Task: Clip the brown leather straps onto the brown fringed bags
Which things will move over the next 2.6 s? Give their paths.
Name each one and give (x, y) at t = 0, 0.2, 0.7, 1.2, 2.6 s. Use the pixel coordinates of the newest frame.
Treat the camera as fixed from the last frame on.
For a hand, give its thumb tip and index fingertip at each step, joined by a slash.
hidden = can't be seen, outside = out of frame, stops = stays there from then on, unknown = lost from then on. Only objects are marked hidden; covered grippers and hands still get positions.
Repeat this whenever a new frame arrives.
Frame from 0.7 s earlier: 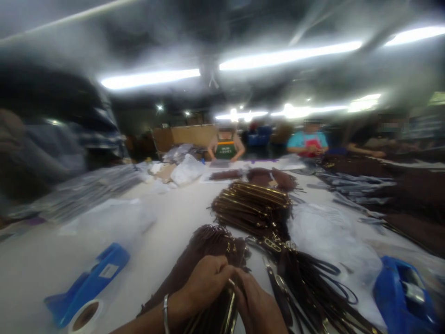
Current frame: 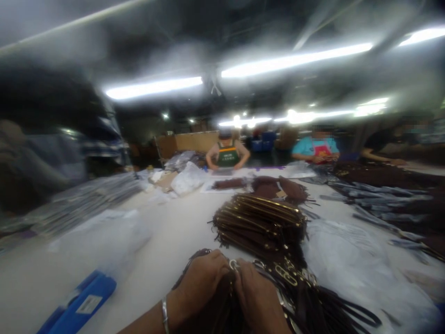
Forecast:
brown leather strap with gold clasp: (234, 276) (234, 276) (231, 268) (250, 276) hidden
left hand: (227, 267)/(228, 274) (227, 269)/(227, 276) (222, 271)/(225, 276) (226, 268)/(231, 271) (242, 301)/(241, 279)
right hand: (240, 273)/(236, 267) (239, 272)/(235, 269) (239, 271)/(233, 273) (260, 282)/(252, 275) outside

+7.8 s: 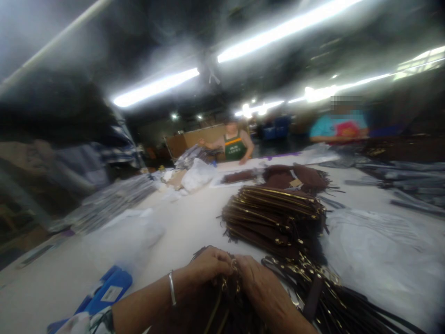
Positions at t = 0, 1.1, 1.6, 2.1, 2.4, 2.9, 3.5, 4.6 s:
brown leather strap with gold clasp: (236, 271) (232, 251) (230, 264) (227, 260) (226, 256) (223, 257) (227, 266) hidden
left hand: (231, 273)/(233, 273) (226, 275)/(225, 254) (207, 265)/(216, 269) (209, 270)/(216, 268) (212, 268)/(224, 269) (213, 270)/(227, 257) (228, 271)/(232, 270) (230, 268)/(230, 277)
right hand: (244, 275)/(233, 261) (237, 244)/(235, 237) (230, 303)/(234, 291) (241, 276)/(235, 274) (237, 265)/(232, 269) (233, 262)/(232, 266) (233, 268)/(233, 269) outside

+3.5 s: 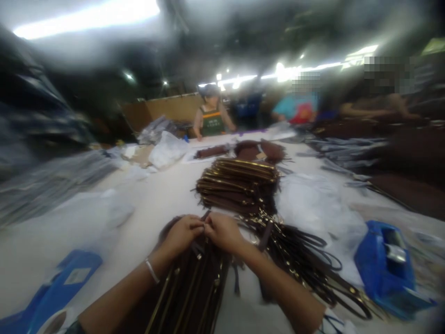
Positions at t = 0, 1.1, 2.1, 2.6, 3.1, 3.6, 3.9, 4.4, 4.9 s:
brown leather strap with gold clasp: hidden (270, 273) (265, 266) (215, 234) (211, 231) (212, 229) (216, 226) (212, 225) (207, 222)
right hand: (208, 226)/(209, 227) (278, 282)/(270, 279) (257, 252)/(257, 261) (215, 224)/(213, 227) (216, 232)/(207, 226) (217, 228)/(211, 223) (220, 223)/(214, 216) (216, 225)/(210, 219) (212, 224)/(209, 225)

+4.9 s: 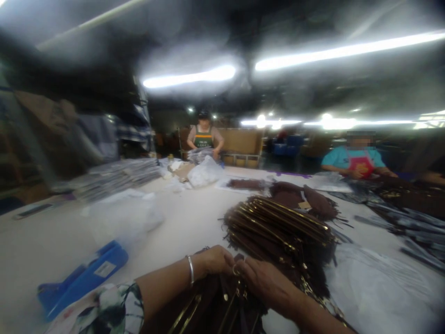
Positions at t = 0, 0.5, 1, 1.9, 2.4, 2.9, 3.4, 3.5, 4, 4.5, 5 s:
brown leather strap with gold clasp: (239, 269) (241, 258) (240, 258) (235, 253) (238, 255) (237, 263) (243, 270) (243, 270) (240, 268) hidden hidden
left hand: (235, 276)/(236, 272) (234, 277)/(238, 273) (241, 272)/(242, 270) (241, 269)/(238, 263) (225, 256)/(230, 262) (227, 261)/(231, 247) (230, 283)/(239, 283) (229, 282)/(239, 285) (240, 288)/(243, 276) (237, 285)/(243, 280) (243, 285)/(243, 285)
right hand: (246, 275)/(241, 274) (247, 269)/(240, 265) (247, 271)/(235, 261) (236, 250)/(238, 250) (249, 268)/(246, 271) (247, 280)/(239, 285) (258, 296)/(245, 275) (255, 292)/(243, 274) (246, 277)/(239, 270) outside outside

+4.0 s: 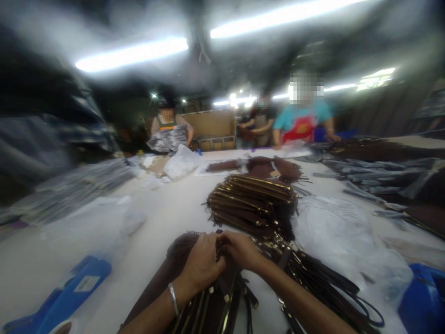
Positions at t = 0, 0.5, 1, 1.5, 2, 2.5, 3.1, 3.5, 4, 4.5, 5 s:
brown leather strap with gold clasp: hidden outside outside (268, 281) (230, 251) (225, 249) (229, 238) (221, 237) (222, 240) (222, 239) (231, 242)
left hand: (220, 258)/(222, 247) (217, 256)/(223, 251) (222, 254)/(222, 254) (226, 255)/(233, 249) (219, 240)/(225, 252) (219, 240)/(219, 253) (220, 250)/(222, 247) (215, 246)/(218, 247) (216, 243)/(217, 246) (217, 243)/(218, 247) (218, 246)/(219, 246)
right hand: (226, 247)/(219, 244) (285, 285)/(283, 288) (293, 301)/(288, 302) (252, 256)/(251, 263) (228, 252)/(225, 247) (232, 252)/(225, 249) (235, 243)/(230, 241) (227, 241)/(223, 242) (229, 244)/(224, 244) (231, 247)/(226, 248) (235, 242)/(233, 243)

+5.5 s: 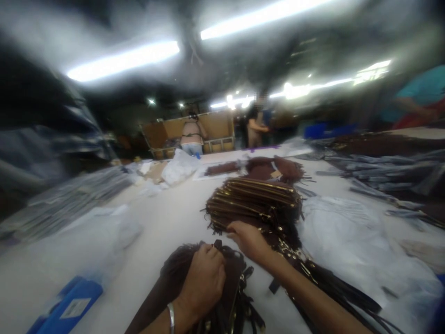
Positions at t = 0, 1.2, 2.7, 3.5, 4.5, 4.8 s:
brown leather strap with gold clasp: hidden outside outside (254, 330) (247, 270) (251, 272)
left hand: (220, 266)/(226, 270) (212, 254)/(214, 261) (246, 302)/(254, 298) (237, 306)/(232, 327) (220, 254)/(220, 243) (216, 252)/(217, 248)
right hand: (228, 238)/(227, 234) outside/(241, 323) (274, 315)/(262, 304) (249, 318)/(236, 302) (241, 256)/(235, 249) (244, 248)/(238, 245)

